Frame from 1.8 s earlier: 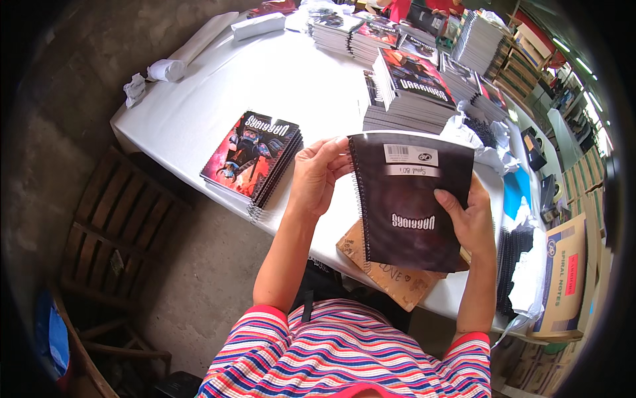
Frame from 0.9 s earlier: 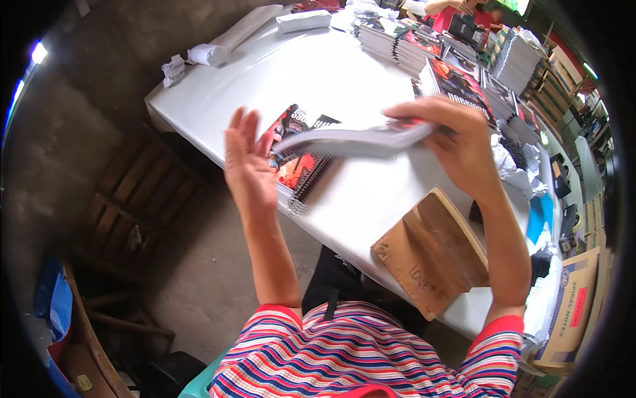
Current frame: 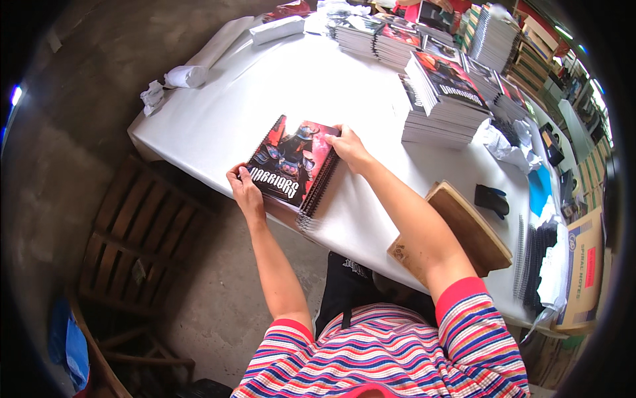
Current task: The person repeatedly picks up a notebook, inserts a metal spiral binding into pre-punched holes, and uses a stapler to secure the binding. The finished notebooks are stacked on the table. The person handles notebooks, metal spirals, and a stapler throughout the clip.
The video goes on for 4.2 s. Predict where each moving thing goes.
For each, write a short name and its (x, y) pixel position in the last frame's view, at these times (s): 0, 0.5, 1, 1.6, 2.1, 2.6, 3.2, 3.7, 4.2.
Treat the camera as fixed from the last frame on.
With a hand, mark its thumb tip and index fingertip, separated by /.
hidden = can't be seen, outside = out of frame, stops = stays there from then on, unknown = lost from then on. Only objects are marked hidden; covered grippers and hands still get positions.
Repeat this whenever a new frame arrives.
Warriors notebook: (448, 79) (449, 81) (465, 75) (464, 238) (448, 240) (488, 167) (451, 203) (462, 200) (459, 200)
wooden stand marked LOVE: (455, 234) (455, 234) (447, 245) (452, 249) stops
black metal spiral coil: hidden hidden hidden hidden hidden hidden (519, 225) (505, 221) (523, 236)
left hand: (240, 167)/(244, 165) (245, 185)/(217, 182) (436, 277)/(447, 265) (426, 227)/(421, 214) (415, 241)/(407, 203) (427, 176)/(430, 160) (400, 204)/(404, 183) (507, 237)/(503, 219) (504, 241)/(504, 228)
right hand: (326, 138)/(333, 129) (467, 87)/(482, 90) (483, 83)/(493, 81) (502, 270)/(529, 247) (458, 272)/(466, 260) (514, 215)/(529, 201) (517, 230)/(524, 225) (506, 229)/(511, 223) (520, 239)/(521, 229)

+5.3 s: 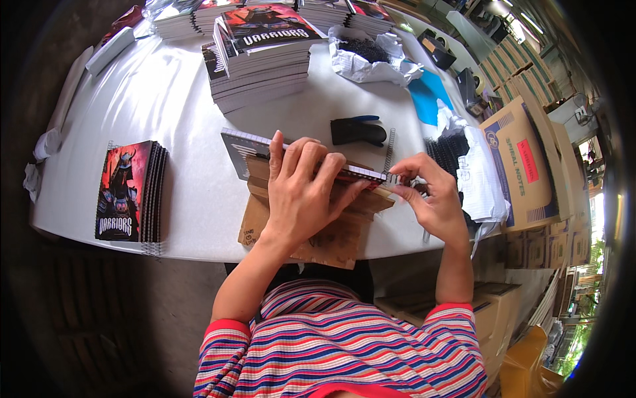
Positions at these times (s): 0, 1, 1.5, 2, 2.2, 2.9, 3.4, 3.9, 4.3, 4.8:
Warriors notebook: (298, 159) (298, 164) (299, 164) (303, 165) (306, 163) (290, 158) (306, 157) (305, 159) (302, 157) (287, 140)
black rubber pad: (358, 131) (419, 155) (427, 164) (405, 171) (405, 170) (325, 154) (294, 130) (288, 109) (352, 126) hidden
black metal spiral coil: (405, 183) (396, 182) (396, 182) (395, 182) (396, 181) (371, 173) (346, 155) (319, 151) (311, 146) (287, 106)
left hand: (360, 182)/(338, 162) (363, 189)/(332, 168) (363, 192)/(332, 171) (332, 176)/(293, 150) (333, 175)/(296, 146) (310, 165)/(266, 138) (298, 161)/(250, 132) (299, 159)/(233, 120) (272, 120)/(238, 127) (205, 92)/(199, 114)
right hand: (394, 186)/(395, 172) (413, 159)/(396, 153) (404, 175)/(391, 171) (384, 160)/(368, 157) (379, 166)/(365, 158) (334, 140)/(321, 132) (322, 128)/(292, 116) (293, 125)/(268, 115) (364, 120)/(350, 106) (300, 114)/(278, 105)

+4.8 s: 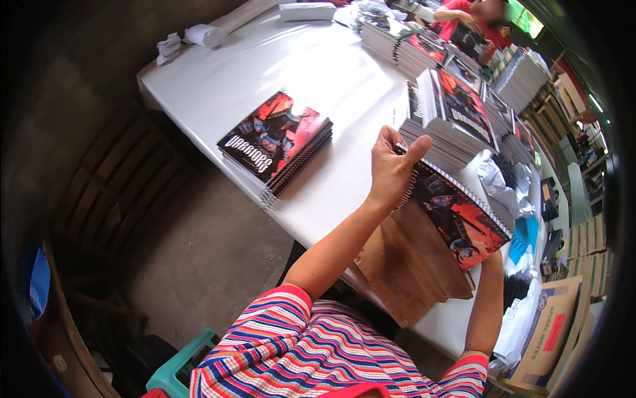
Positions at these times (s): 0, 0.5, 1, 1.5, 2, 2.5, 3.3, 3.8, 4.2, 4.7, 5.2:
Warriors notebook: (452, 211) (429, 201) (400, 199) (376, 198) (389, 210) (264, 118) (276, 133) stops
Warriors notebook: (465, 105) (465, 105) (465, 105) (465, 105) (465, 105) (465, 105) (465, 105) (492, 116) (471, 196) (405, 263) (470, 189)
wooden stand marked LOVE: (409, 264) (409, 264) (409, 264) (409, 264) (409, 264) (409, 264) (409, 264) (425, 256) (442, 265) stops
black metal spiral coil: (459, 186) (389, 208) (353, 198) (337, 191) (359, 247) (297, 155) (301, 151) stops
left hand: (432, 136)/(405, 142) (373, 84)/(383, 93) (330, 136)/(339, 136) (310, 140)/(313, 135) (303, 181)/(345, 172) (243, 125)/(227, 118) (267, 199)/(241, 172) (386, 297)/(405, 282) (403, 230)/(404, 202) (382, 252)/(387, 216) (400, 180)/(396, 172)
right hand: (466, 199)/(452, 180) (454, 162)/(449, 138) (431, 183)/(443, 162) (430, 196)/(413, 173) (419, 170)/(418, 122) (324, 105)/(334, 83) (450, 61)/(467, 60) (507, 122)/(522, 124) (451, 262)/(475, 253) (422, 295)/(431, 286) (487, 255)/(502, 246)

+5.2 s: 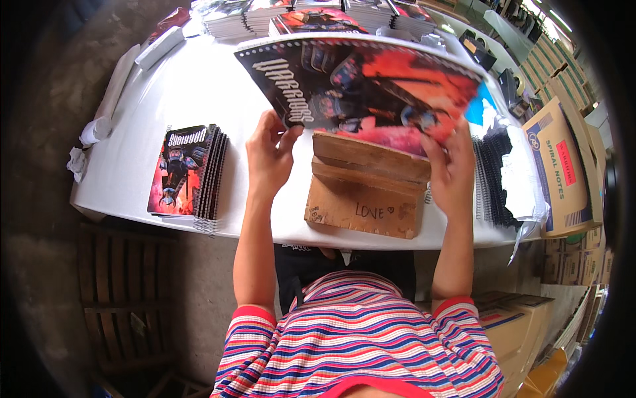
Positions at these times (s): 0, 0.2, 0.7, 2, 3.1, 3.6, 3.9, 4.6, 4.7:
Warriors notebook: (360, 92) (358, 84) (353, 117) (359, 135) (351, 162) (353, 158) (356, 156) (348, 166) (351, 167)
black rubber pad: (411, 117) (411, 117) (411, 117) (411, 117) (411, 117) (411, 117) (421, 107) (472, 179) (421, 153)
black metal spiral coil: (435, 182) (435, 182) (435, 182) (441, 137) (462, 171) (463, 176) (463, 176) (455, 179) (460, 183)
left hand: (296, 132)/(287, 128) (302, 130)/(294, 121) (302, 158)/(295, 145) (431, 152)/(417, 121) (407, 177)/(416, 141) (408, 179)/(397, 144) (414, 168)/(394, 140) (407, 181)/(395, 162) (407, 181)/(395, 152)
right hand: (425, 139)/(435, 120) (423, 120)/(428, 107) (447, 116)/(435, 108) (442, 140)/(431, 138) (444, 184)/(447, 157) (448, 134)/(430, 125) (426, 113)/(423, 101) (447, 164)/(441, 162) (440, 150)/(433, 151)

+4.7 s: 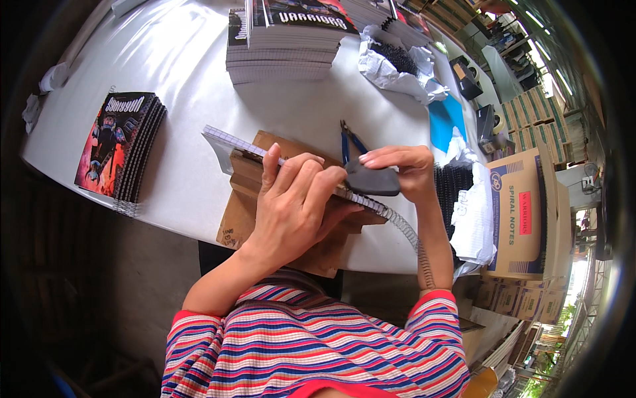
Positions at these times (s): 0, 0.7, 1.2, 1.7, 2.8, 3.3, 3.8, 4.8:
Warriors notebook: (288, 171) (310, 171) (300, 162) (300, 164) (300, 161) (297, 159) (298, 165) (254, 164)
black rubber pad: (373, 179) (371, 149) (384, 162) (332, 145) (273, 131) (351, 87) (345, 96) (321, 136)
black metal spiral coil: (409, 234) (370, 199) (344, 189) (334, 180) (312, 165) (295, 157) (217, 205) (180, 185)
left hand: (348, 204)/(341, 172) (306, 178)/(271, 142) (291, 165)/(265, 136) (274, 153)/(244, 120) (237, 137)/(225, 115) (227, 131)/(239, 119) (41, 71)/(113, 33) (169, 126)/(184, 103)
right hand: (395, 180)/(388, 180) (375, 158)/(369, 154) (340, 139)/(329, 134) (317, 132)/(305, 122) (291, 122)/(267, 108) (367, 110)/(353, 88) (373, 131)/(351, 96) (332, 178)/(289, 153)

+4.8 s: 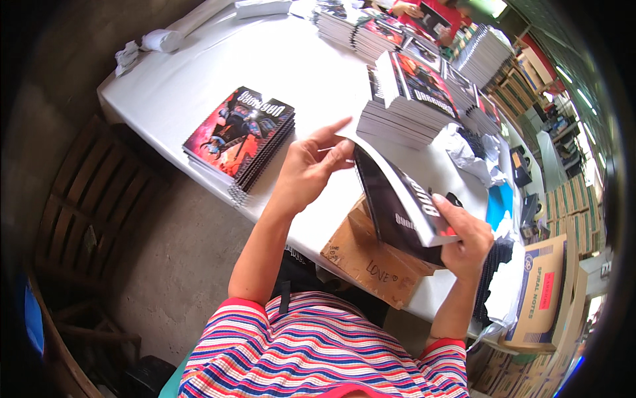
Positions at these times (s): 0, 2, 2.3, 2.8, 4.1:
Warriors notebook: (402, 199) (236, 130) stops
Warriors notebook: (424, 85) (424, 85) (419, 84) (458, 110) (388, 193)
black metal spiral coil: (366, 194) (210, 115) stops
left hand: (352, 148)/(358, 136) (156, 166)/(156, 153) (352, 292)/(356, 259) (413, 235)/(406, 195) (332, 188)/(339, 178)
right hand: (446, 222)/(437, 199) (321, 46)/(341, 41) (429, 93)/(449, 103) (478, 155)/(477, 153) (488, 227)/(492, 214)

